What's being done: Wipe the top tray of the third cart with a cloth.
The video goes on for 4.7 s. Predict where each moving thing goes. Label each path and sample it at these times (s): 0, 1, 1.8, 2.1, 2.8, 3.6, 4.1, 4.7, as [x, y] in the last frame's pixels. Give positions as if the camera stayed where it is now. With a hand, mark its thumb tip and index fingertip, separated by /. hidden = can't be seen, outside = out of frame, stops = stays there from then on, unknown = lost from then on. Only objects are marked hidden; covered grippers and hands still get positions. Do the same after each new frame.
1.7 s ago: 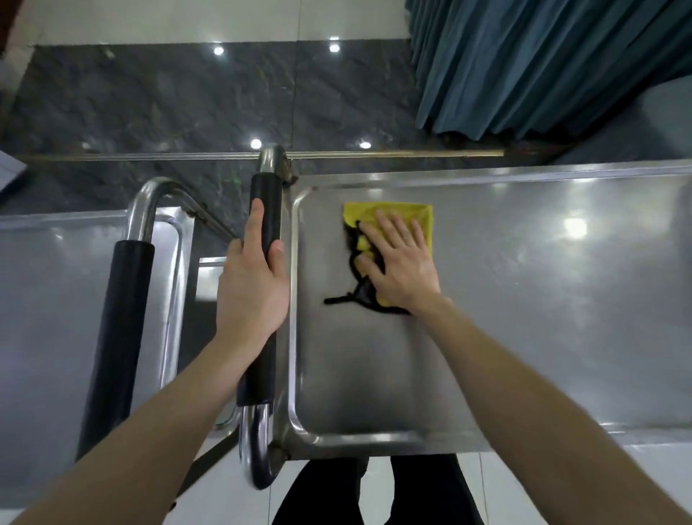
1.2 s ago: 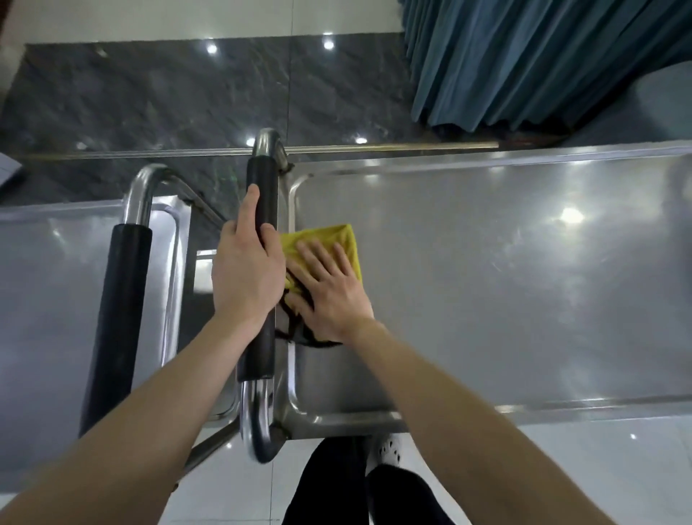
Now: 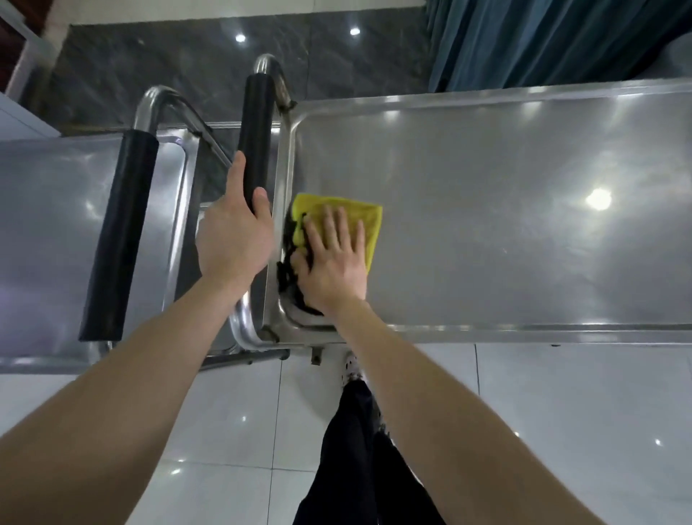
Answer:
yellow cloth with black trim: [331, 247] [318, 302] [361, 325] [489, 325] outside outside outside outside
left hand: [255, 186]/[232, 151] [257, 184]/[233, 148] [265, 249]/[233, 209] [385, 309]/[391, 274] [591, 334]/[567, 337] [647, 223]/[669, 144] [659, 215]/[659, 131] [579, 108]/[562, 82]
right hand: [302, 248]/[316, 217] [281, 326]/[297, 281] [353, 345]/[349, 322] [487, 339]/[480, 319] outside outside outside outside/[681, 74]

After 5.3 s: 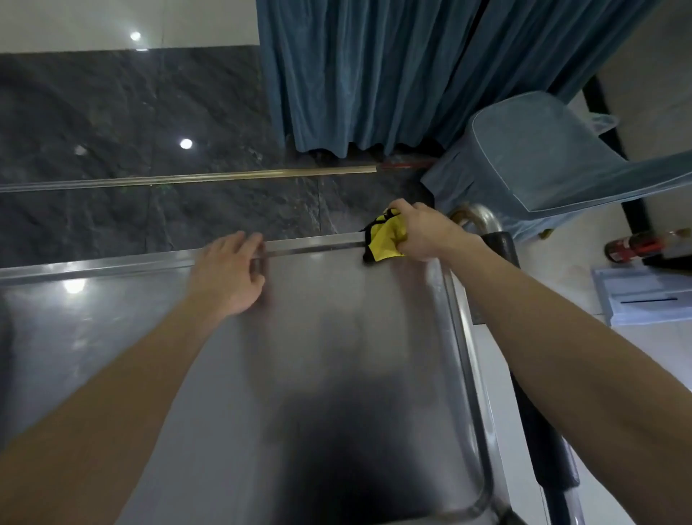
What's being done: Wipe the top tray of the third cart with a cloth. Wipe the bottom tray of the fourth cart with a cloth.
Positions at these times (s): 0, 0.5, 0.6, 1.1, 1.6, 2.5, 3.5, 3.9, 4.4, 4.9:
yellow cloth with black trim: [387, 235] [271, 255] [236, 258] [12, 282] outside outside outside outside outside outside
left hand: [254, 273]/[252, 236] [167, 288]/[165, 256] [125, 297]/[125, 266] outside outside outside outside outside outside outside
right hand: [402, 248]/[394, 209] [291, 260]/[278, 232] [257, 262]/[245, 235] [27, 281]/[29, 254] [2, 282]/outside outside/[1, 423] outside outside outside outside/[126, 515]

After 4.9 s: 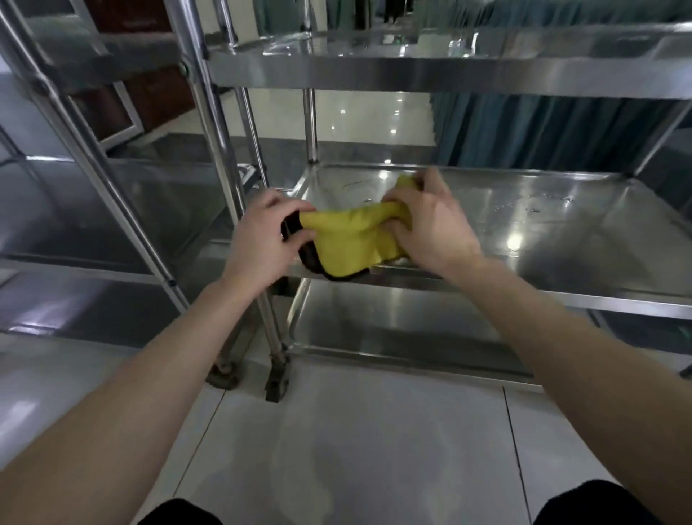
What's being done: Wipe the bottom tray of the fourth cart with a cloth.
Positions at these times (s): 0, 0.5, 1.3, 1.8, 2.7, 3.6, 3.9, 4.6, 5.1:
yellow cloth with black trim: [351, 236] [329, 254] [336, 213] [326, 218] [331, 240] [361, 244] [379, 191] [416, 226] [425, 236]
left hand: [315, 233]/[313, 209] [260, 211]/[222, 202] [263, 187]/[260, 215] [250, 179]/[263, 215] [253, 181]/[262, 219] [263, 187]/[253, 224] [262, 187]/[251, 227] [359, 225]/[344, 216] [358, 229]/[345, 223]
right hand: [395, 223]/[389, 203] [337, 239]/[336, 227] [319, 213]/[312, 201] [310, 216]/[298, 202] [313, 238]/[300, 222] [350, 239]/[336, 229] [363, 187]/[357, 180] [402, 220]/[391, 209] [408, 236]/[394, 222]

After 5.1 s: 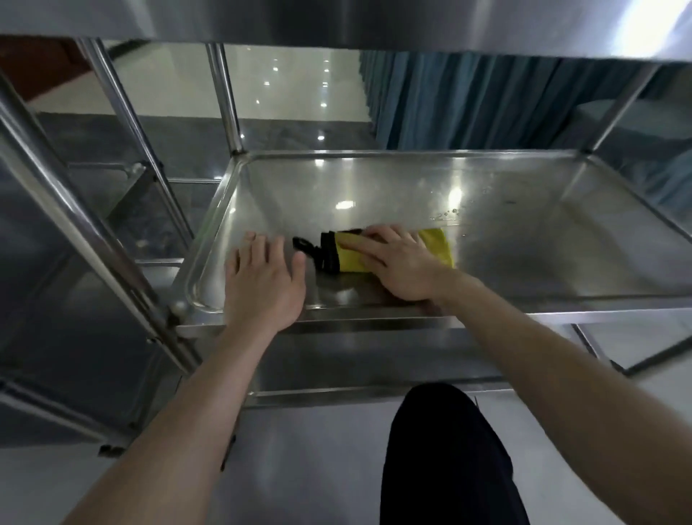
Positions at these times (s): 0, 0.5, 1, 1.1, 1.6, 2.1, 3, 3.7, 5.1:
yellow cloth with black trim: [384, 251] [415, 282] [446, 239] [427, 206] [434, 230] [532, 274] [518, 268] [572, 276] [573, 233]
left hand: [297, 252]/[278, 241] [317, 244]/[296, 240] [386, 246]/[357, 241] [380, 249]/[356, 242] [368, 252]/[351, 241] [444, 247]/[414, 246] [425, 253]/[411, 252] [433, 254]/[411, 252] [507, 253]/[492, 249]
right hand: [363, 253]/[344, 235] [391, 283]/[375, 263] [422, 241]/[408, 217] [405, 205]/[395, 191] [407, 230]/[394, 214] [518, 273]/[484, 251] [498, 269]/[473, 249] [555, 270]/[524, 256] [557, 234]/[526, 218]

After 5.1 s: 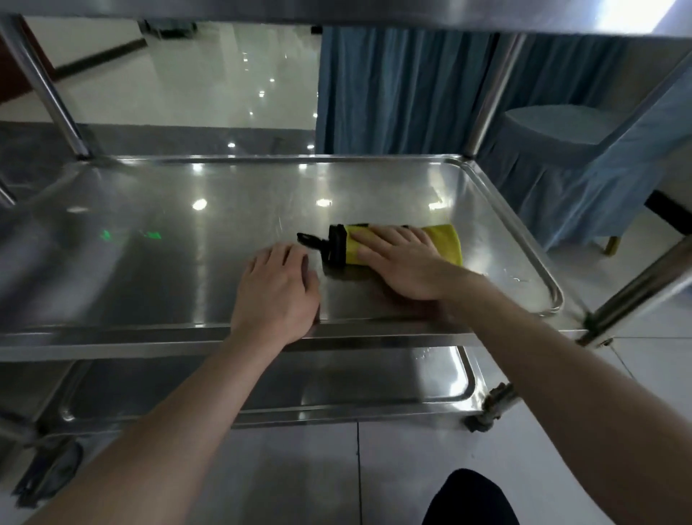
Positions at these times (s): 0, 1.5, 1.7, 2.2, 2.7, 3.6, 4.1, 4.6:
yellow cloth with black trim: [391, 246] [506, 297] [484, 259] [453, 218] [443, 190] [449, 238] [466, 215] [419, 220]
left hand: [308, 269]/[303, 263] [391, 267]/[380, 267] [388, 275]/[377, 265] [391, 273]/[378, 261] [391, 273]/[381, 262] [343, 276]/[326, 262] [343, 278]/[329, 260] [339, 273]/[329, 259]
right hand: [360, 247]/[354, 229] [477, 308]/[458, 271] [456, 259]/[439, 239] [424, 215]/[420, 202] [420, 183]/[417, 178] [442, 215]/[459, 204] [448, 197]/[455, 183] [398, 207]/[398, 183]

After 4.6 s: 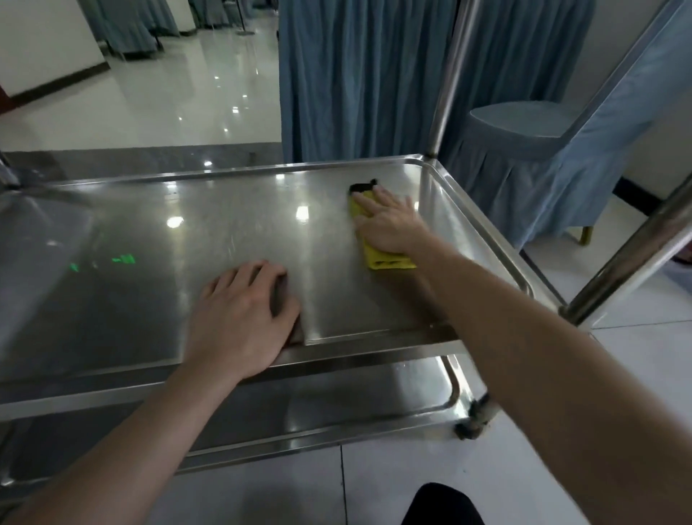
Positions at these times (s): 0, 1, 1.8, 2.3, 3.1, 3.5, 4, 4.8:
yellow cloth with black trim: [382, 227] [325, 280] [350, 272] [268, 236] [434, 221] [252, 277] [405, 274] [198, 311]
left hand: [291, 294]/[283, 278] [248, 295]/[250, 278] [196, 295]/[186, 286] [207, 291]/[195, 282] [207, 292]/[195, 284] [201, 291]/[194, 281] [203, 288]/[194, 285] [104, 301]/[111, 288]
right hand: [357, 215]/[357, 190] [291, 275]/[304, 233] [319, 255]/[323, 226] [242, 228]/[244, 202] [418, 208]/[423, 191] [220, 266]/[225, 238] [380, 266]/[392, 233] [162, 298]/[167, 261]

